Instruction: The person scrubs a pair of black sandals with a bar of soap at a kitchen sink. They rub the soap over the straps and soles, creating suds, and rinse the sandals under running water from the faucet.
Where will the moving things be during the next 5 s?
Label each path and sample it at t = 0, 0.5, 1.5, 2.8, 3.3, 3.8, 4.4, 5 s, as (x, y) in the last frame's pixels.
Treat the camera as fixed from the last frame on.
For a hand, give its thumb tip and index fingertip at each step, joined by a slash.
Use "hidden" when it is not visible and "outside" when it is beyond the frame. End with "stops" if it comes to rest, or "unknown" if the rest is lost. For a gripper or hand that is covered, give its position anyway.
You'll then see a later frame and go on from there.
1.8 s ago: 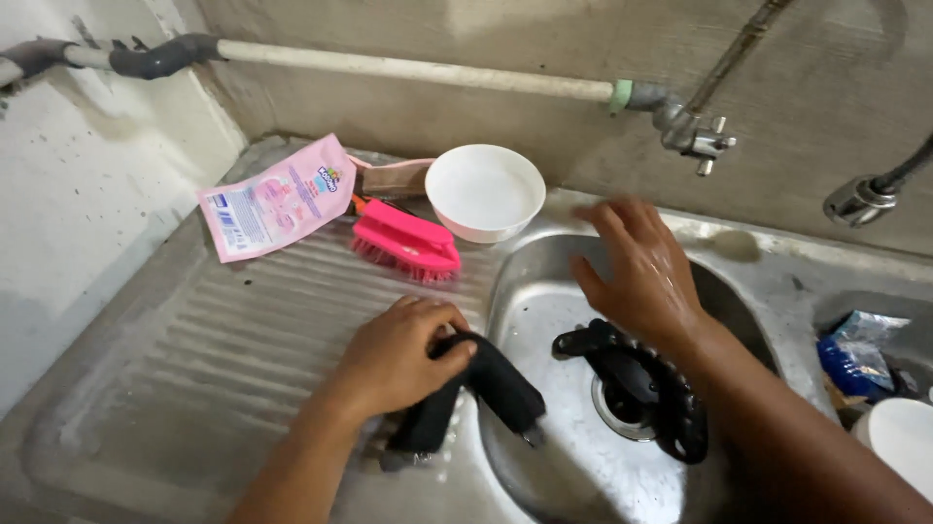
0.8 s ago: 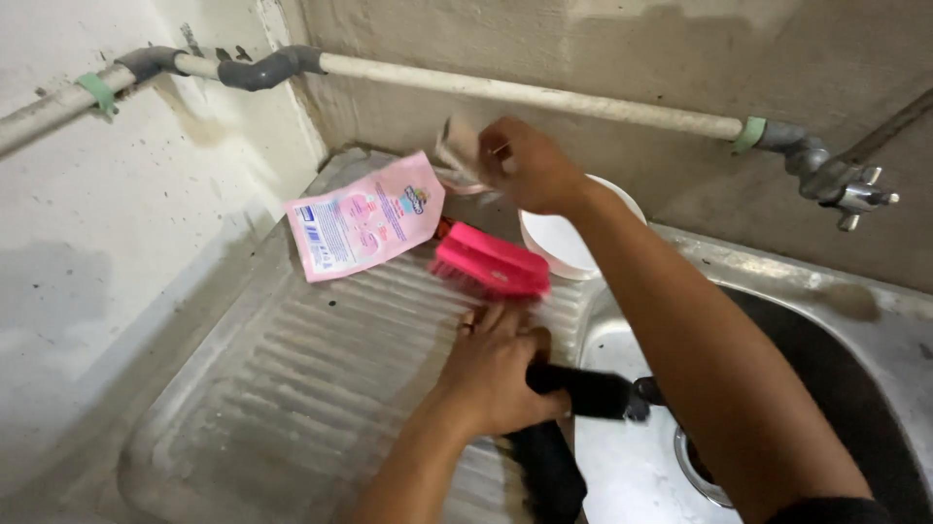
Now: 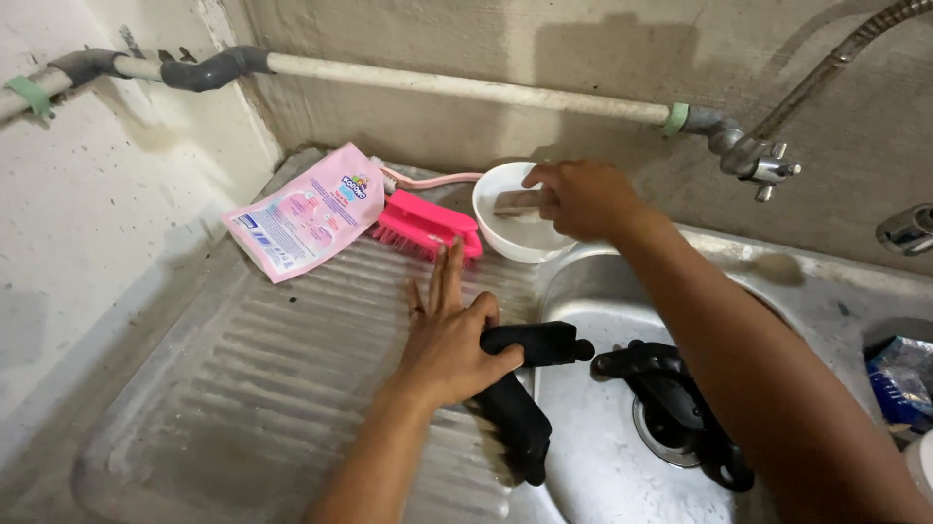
black V-shaped padded piece: (506, 376) (500, 375) (494, 365) (612, 347) (610, 371) (604, 371) (601, 389) (614, 371)
wooden scrub brush with white bristles: (522, 204) (520, 216) (520, 195) (696, 334) (655, 345) (650, 330) (655, 361) (705, 319)
left hand: (518, 353)/(489, 331) (510, 356)/(477, 351) (494, 343)/(482, 310) (621, 381)/(598, 310) (628, 406)/(616, 326) (598, 396)/(606, 342) (607, 408)/(607, 358) (601, 387)/(594, 328)
right hand: (543, 210)/(527, 190) (540, 222)/(525, 200) (545, 209)/(526, 164) (656, 362)/(710, 288) (639, 386)/(644, 340) (650, 375)/(651, 328) (646, 400)/(646, 369) (694, 352)/(698, 311)

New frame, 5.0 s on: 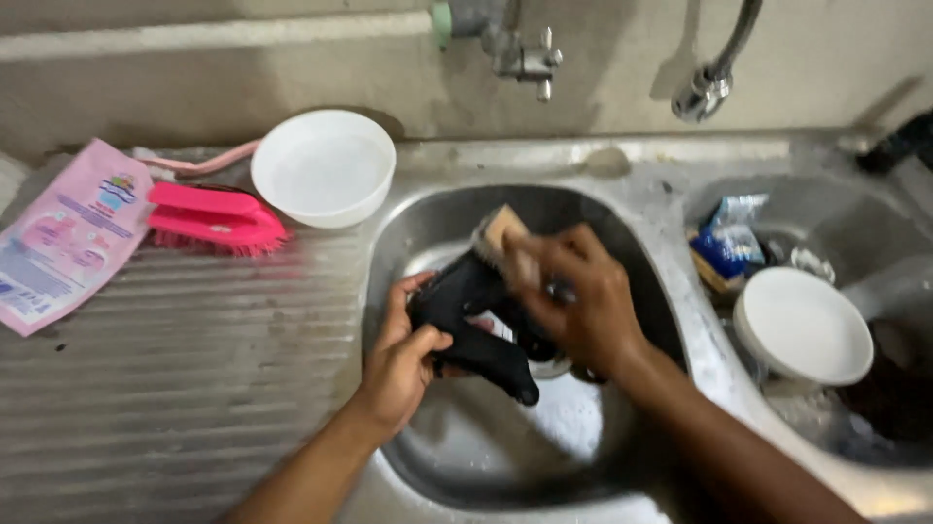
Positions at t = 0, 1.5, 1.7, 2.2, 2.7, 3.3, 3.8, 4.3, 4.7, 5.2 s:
black V-shaped padded piece: (459, 317) (482, 353) (476, 349) (468, 334) (464, 348) (459, 352) (443, 354) (439, 350) (446, 333) (434, 304)
wooden scrub brush with white bristles: (509, 247) (517, 242) (518, 242) (535, 245) (487, 276) (479, 282) (464, 296) (449, 323) (533, 225) (473, 286)
left hand: (445, 338)/(436, 278) (473, 328)/(476, 301) (471, 325)/(469, 299) (454, 313)/(453, 289) (460, 318)/(455, 288) (434, 309)/(443, 288) (426, 306)/(438, 285) (439, 305)/(448, 292) (417, 287)/(429, 274) (420, 285)/(408, 278)
right hand: (524, 279)/(515, 239) (529, 274)/(518, 246) (529, 275)/(519, 244) (545, 274)/(544, 236) (498, 306)/(495, 278) (502, 302)/(509, 296) (497, 330)/(498, 317) (475, 356)/(471, 345) (530, 260)/(560, 217) (476, 330)/(477, 279)

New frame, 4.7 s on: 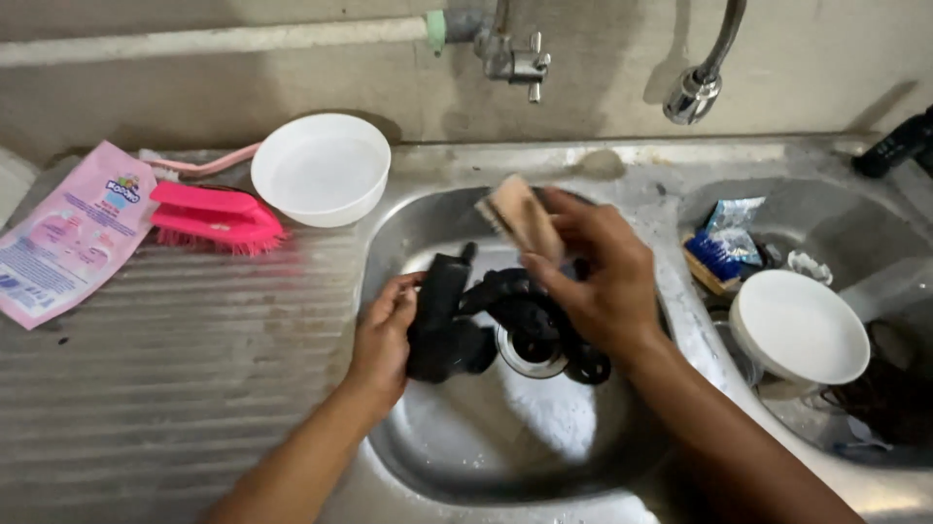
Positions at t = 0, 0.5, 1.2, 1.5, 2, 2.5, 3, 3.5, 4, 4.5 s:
black V-shaped padded piece: (442, 332) (428, 302) (409, 285) (401, 292) (399, 279) (420, 310) (412, 309) (414, 302) (425, 309) (420, 316)
wooden scrub brush with white bristles: (522, 221) (465, 282) (454, 273) (454, 286) (497, 252) (466, 270) (468, 291) (459, 316) (512, 283) (481, 295)
left hand: (413, 287)/(425, 274) (413, 283)/(402, 276) (393, 288)/(394, 273) (380, 283)/(394, 281) (344, 289)/(425, 260) (389, 309)/(391, 319) (425, 296)/(437, 290) (407, 297)/(414, 299) (410, 308)/(426, 308) (405, 316)/(425, 308)
right hand: (519, 256)/(548, 213) (469, 326)/(468, 276) (471, 321)/(460, 283) (459, 328)/(479, 263) (495, 279)/(505, 236) (490, 306)/(481, 251) (496, 299)/(472, 260) (447, 368)/(456, 266) (539, 323)/(514, 238) (468, 329)/(498, 251)

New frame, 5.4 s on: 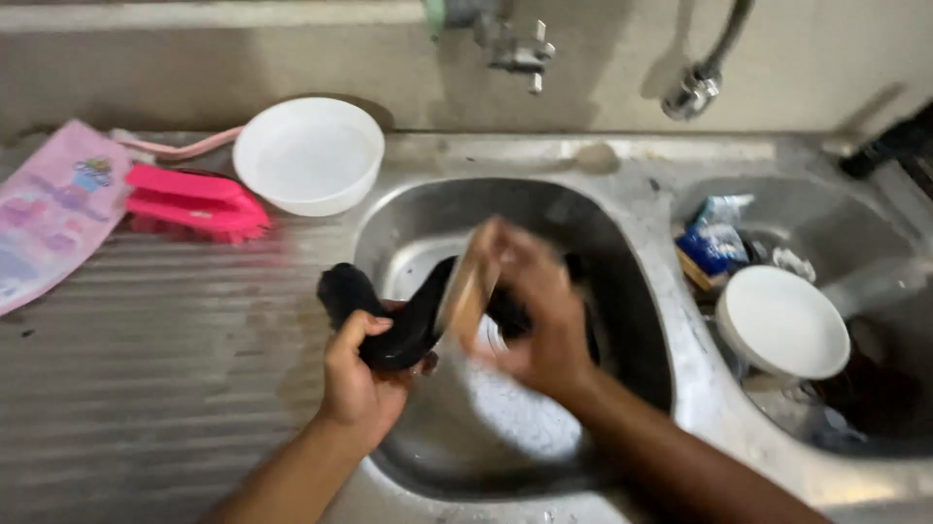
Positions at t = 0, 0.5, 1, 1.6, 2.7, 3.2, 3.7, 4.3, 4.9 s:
black V-shaped padded piece: (397, 323) (408, 298) (430, 318) (421, 321) (450, 337) (417, 311) (424, 316) (415, 314) (445, 321)
wooden scrub brush with white bristles: (471, 287) (480, 274) (501, 256) (470, 303) (497, 285) (478, 298) (502, 264) (455, 346) (528, 252)
left hand: (384, 325)/(401, 313) (419, 312)/(408, 264) (423, 306)/(453, 281) (436, 325)/(442, 280) (460, 341)/(454, 287) (404, 300)/(424, 263) (388, 290)/(415, 257) (387, 292)/(413, 274) (472, 350)/(458, 282)
right hand: (463, 354)/(489, 262) (467, 325)/(503, 237) (489, 290)/(522, 226) (457, 357)/(463, 285) (476, 329)/(491, 272) (469, 351)/(501, 263) (485, 303)/(537, 212) (445, 422)/(473, 337) (517, 278)/(564, 234)

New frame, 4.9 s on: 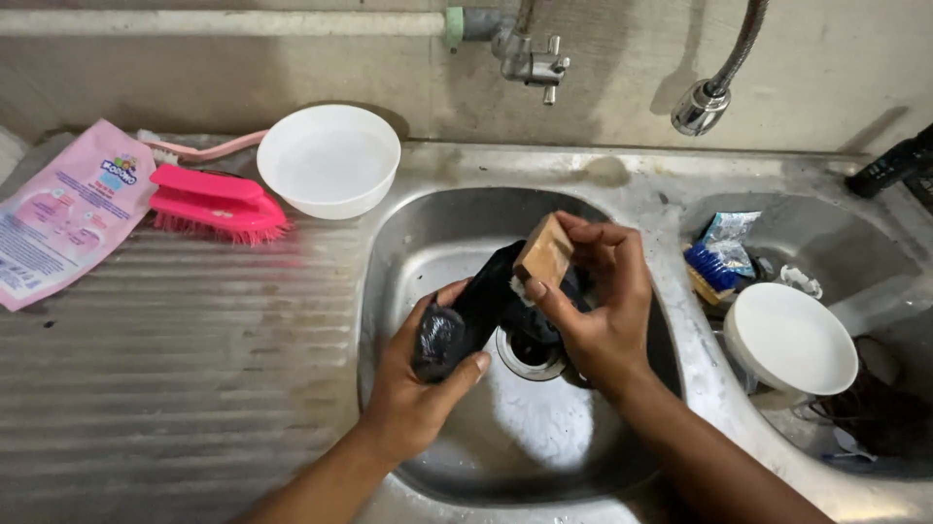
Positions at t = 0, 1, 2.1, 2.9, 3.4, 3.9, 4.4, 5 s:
black V-shaped padded piece: (459, 323) (472, 378) (463, 352) (411, 319) (444, 328) (437, 324) (445, 344) (455, 355)
wooden scrub brush with white bristles: (542, 258) (544, 252) (547, 250) (462, 360) (518, 279) (480, 358) (483, 351) (512, 289)
left hand: (485, 353)/(472, 286) (494, 404)/(481, 295) (476, 416)/(491, 305) (427, 313)/(445, 264) (457, 334)/(445, 261) (441, 353)/(454, 316) (449, 348)/(427, 351) (431, 336)/(418, 306)
right hand: (532, 282)/(578, 241) (534, 274)/(581, 237) (518, 296)/(580, 234) (461, 430)/(469, 327) (501, 327)/(535, 244) (489, 432)/(476, 301) (477, 404)/(492, 287) (492, 329)/(540, 255)

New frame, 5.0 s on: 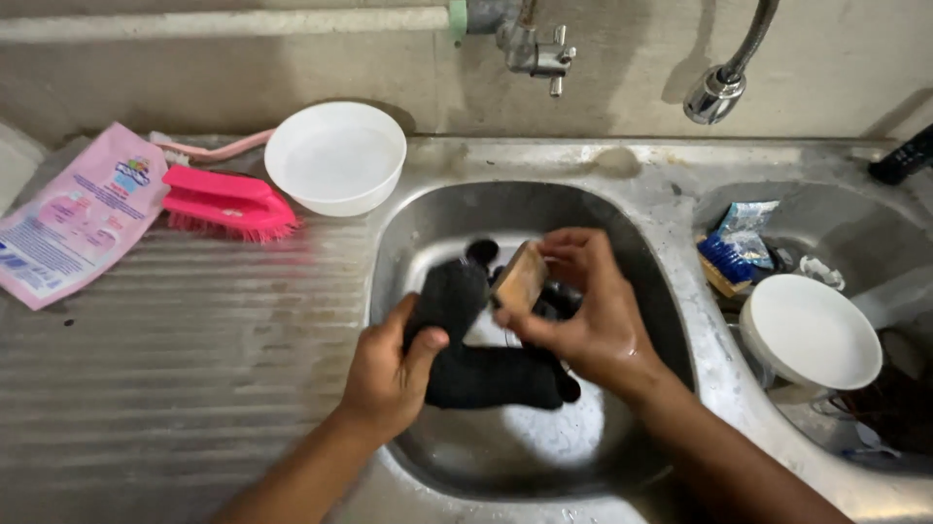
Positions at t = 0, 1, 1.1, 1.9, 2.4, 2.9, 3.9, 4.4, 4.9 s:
black V-shaped padded piece: (464, 349) (464, 311) (456, 303) (469, 308) (477, 313) (459, 306) (470, 287) (470, 292) (460, 306)
wooden scrub brush with white bristles: (519, 282) (565, 261) (559, 257) (565, 284) (438, 190) (331, 172) (302, 79) (348, 139) (363, 130)
left hand: (439, 331)/(426, 301) (449, 313)/(421, 308) (439, 295)/(421, 292) (444, 321)/(440, 263) (479, 319)/(457, 269) (483, 342)/(468, 304) (477, 339)/(472, 298) (480, 329)/(467, 291) (411, 246)/(446, 254)
right hand: (499, 323)/(547, 248) (549, 293)/(578, 223) (537, 277)/(568, 218) (606, 330)/(555, 247) (407, 174)/(423, 155) (307, 186)/(342, 157) (279, 93)/(297, 69) (323, 158)/(338, 123) (346, 150)/(357, 101)

